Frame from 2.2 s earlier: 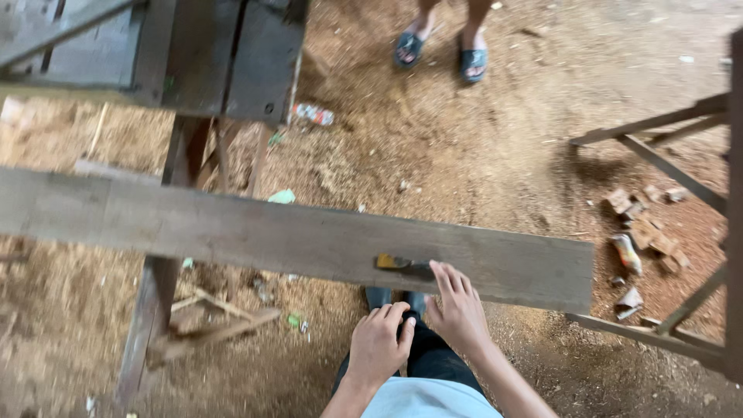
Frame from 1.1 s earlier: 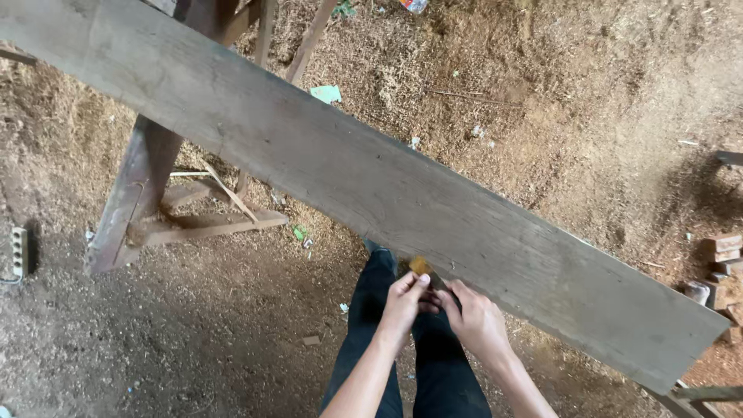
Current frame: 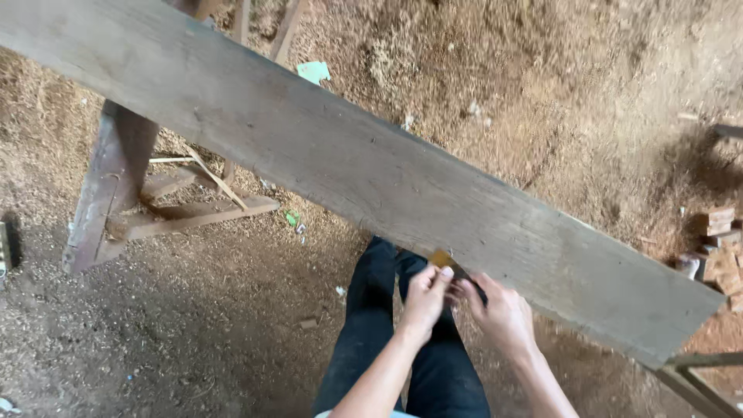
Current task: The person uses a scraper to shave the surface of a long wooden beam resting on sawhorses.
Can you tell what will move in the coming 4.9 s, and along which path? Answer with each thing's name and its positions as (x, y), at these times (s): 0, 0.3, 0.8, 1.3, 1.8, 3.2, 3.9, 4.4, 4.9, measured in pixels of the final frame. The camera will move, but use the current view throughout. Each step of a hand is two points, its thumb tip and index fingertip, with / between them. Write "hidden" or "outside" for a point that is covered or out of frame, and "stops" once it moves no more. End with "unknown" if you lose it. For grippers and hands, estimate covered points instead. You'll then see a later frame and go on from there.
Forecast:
scraper with rusty yellow blade and black handle: (460, 275) (467, 281) (446, 264) (458, 270) (476, 276) (449, 261) (466, 271) (465, 276) (463, 278)
left hand: (442, 267)/(448, 277) (448, 270)/(454, 282) (439, 265)/(447, 276) (448, 266)/(456, 280) (456, 271)/(463, 284) (440, 256)/(448, 266) (457, 269)/(465, 279) (450, 271)/(455, 281) (448, 271)/(454, 280)
right hand: (462, 282)/(470, 275) (462, 286)/(470, 283) (458, 280)/(465, 273) (468, 281)/(471, 274) (476, 285)/(479, 260) (453, 275)/(446, 245) (471, 287)/(464, 257) (466, 290)/(462, 259) (474, 302)/(460, 268)

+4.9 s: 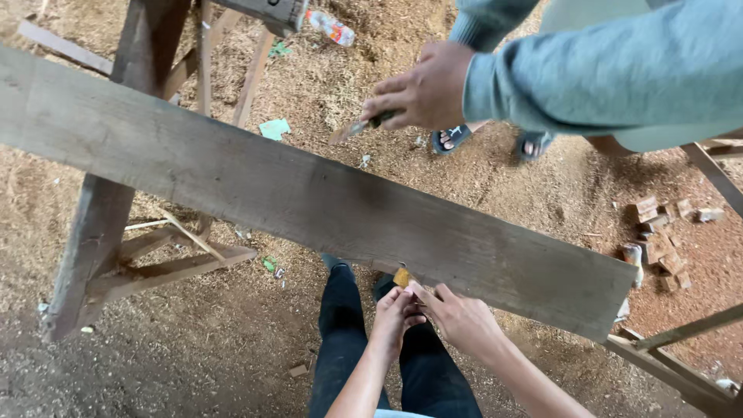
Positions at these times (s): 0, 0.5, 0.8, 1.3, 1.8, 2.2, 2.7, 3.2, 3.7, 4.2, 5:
scraper with rusty yellow blade and black handle: (419, 291) (382, 272) (378, 268) (381, 270) (370, 265) (372, 266) (379, 270) (392, 265) (406, 271) (408, 274) (398, 272)
left hand: (408, 289)/(414, 296) (368, 273)/(380, 273) (365, 265)/(382, 269) (367, 265)/(381, 268) (361, 265)/(376, 277) (359, 264)/(374, 277) (368, 265)/(383, 276) (378, 263)/(391, 275) (394, 266)/(408, 274) (396, 272)/(414, 280) (407, 270)/(417, 268)
right hand: (434, 313)/(417, 283) (389, 293)/(370, 268) (394, 291)/(369, 267) (399, 287)/(368, 264) (386, 287)/(361, 265) (390, 288)/(363, 266) (389, 288)/(365, 266) (403, 285)/(378, 266) (416, 291)/(392, 270) (415, 288)/(419, 275) (416, 282)/(414, 272)

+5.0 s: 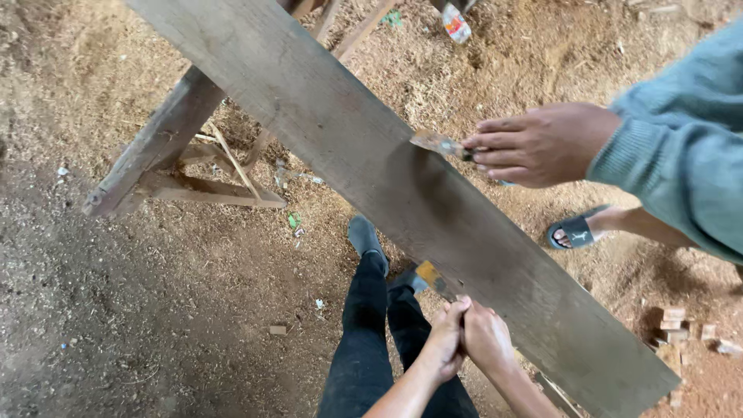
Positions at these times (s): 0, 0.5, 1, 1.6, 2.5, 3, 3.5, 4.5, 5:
scraper with rusty yellow blade and black handle: (447, 293) (433, 278) (434, 277) (440, 278) (445, 277) (451, 274) (448, 276) (423, 259) (438, 262)
left hand: (462, 295)/(469, 296) (453, 293)/(460, 298) (451, 289)/(460, 299) (462, 285)/(454, 298) (467, 285)/(456, 304) (473, 291)/(479, 301) (473, 290)/(477, 304) (432, 275)/(447, 286) (449, 275)/(461, 285)
right hand: (461, 308)/(460, 298) (444, 300)/(447, 291) (447, 300)/(448, 301) (446, 297)/(455, 283) (457, 298)/(460, 282) (467, 305)/(468, 294) (467, 304)/(467, 290) (436, 275)/(432, 296) (450, 274)/(441, 293)

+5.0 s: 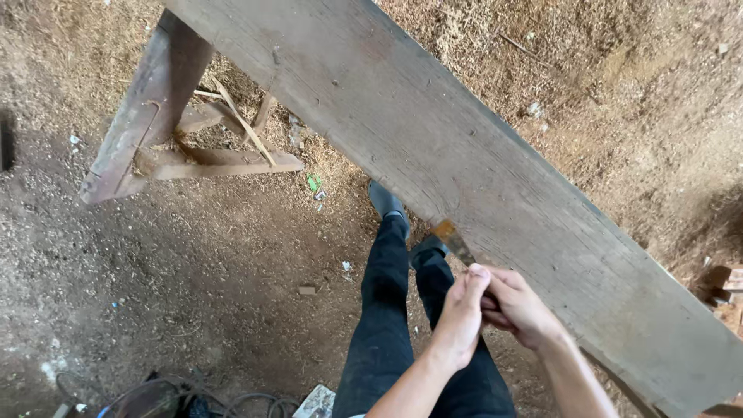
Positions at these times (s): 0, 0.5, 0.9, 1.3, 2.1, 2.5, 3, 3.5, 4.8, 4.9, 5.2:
scraper with rusty yellow blade and black handle: (463, 253) (465, 257) (455, 260) (445, 256) (442, 249) (439, 249) (446, 262) (421, 243) (419, 240) (421, 236) (413, 228)
left hand: (477, 269)/(491, 281) (482, 275)/(496, 291) (470, 276)/(484, 269) (454, 271)/(470, 272) (444, 260)/(468, 260) (443, 263)/(461, 257) (442, 253)/(440, 261) (417, 242)/(426, 251) (443, 254)/(450, 260) (439, 248)/(448, 258) (424, 236)/(445, 253)
right hand: (478, 266)/(466, 287) (482, 271)/(474, 294) (476, 289)/(476, 274) (457, 282)/(461, 254) (448, 280)/(451, 246) (448, 279)/(458, 239) (448, 274)/(452, 248) (431, 267)/(438, 237) (420, 258)/(431, 245) (422, 253)/(430, 244) (411, 249)/(421, 236)

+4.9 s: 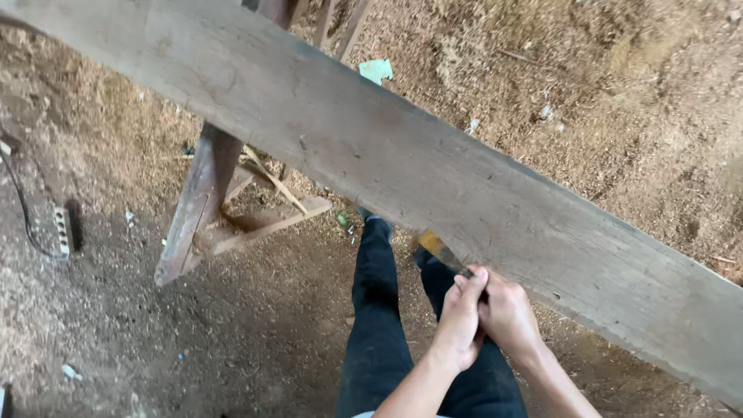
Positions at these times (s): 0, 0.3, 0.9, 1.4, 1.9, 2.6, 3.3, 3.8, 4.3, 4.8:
scraper with rusty yellow blade and black handle: (453, 261) (444, 257) (408, 240) (413, 241) (404, 234) (430, 250) (435, 256) (409, 233) (411, 236) (422, 245)
left hand: (472, 272)/(482, 279) (456, 263)/(480, 276) (428, 254)/(450, 266) (420, 247)/(441, 260) (421, 245)/(441, 265) (444, 256)/(460, 280) (443, 260)/(464, 277) (431, 251)/(452, 271) (431, 250)/(450, 269) (431, 250)/(449, 264)
right hand: (457, 279)/(462, 267) (447, 278)/(453, 262) (427, 267)/(428, 254) (416, 259)/(420, 250) (416, 255)/(422, 250) (443, 273)/(441, 255) (436, 271)/(443, 254) (431, 264)/(433, 245) stops

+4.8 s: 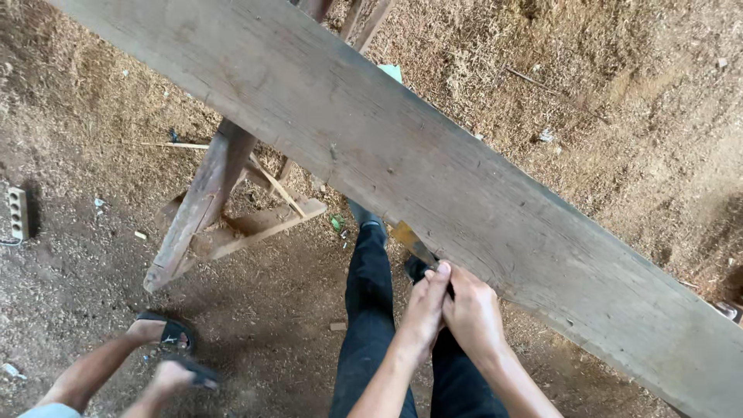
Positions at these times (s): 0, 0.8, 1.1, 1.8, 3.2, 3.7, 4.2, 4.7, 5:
scraper with rusty yellow blade and black handle: (424, 253) (410, 240) (414, 238) (412, 240) (409, 236) (410, 234) (396, 223) (402, 235) (405, 237)
left hand: (433, 259)/(449, 274) (433, 256)/(451, 276) (435, 254)/(453, 275) (439, 253)/(447, 279) (434, 251)/(446, 271) (428, 243)/(442, 264) (416, 235)/(434, 252) (403, 233)/(426, 242) (405, 229)/(425, 241)
right hand: (428, 270)/(434, 258) (433, 271)/(438, 263) (433, 270)/(436, 261) (432, 268)/(434, 258) (429, 265)/(431, 254) (424, 257)/(423, 235) (418, 259)/(418, 232) (407, 256)/(413, 230) (408, 254)/(415, 228)

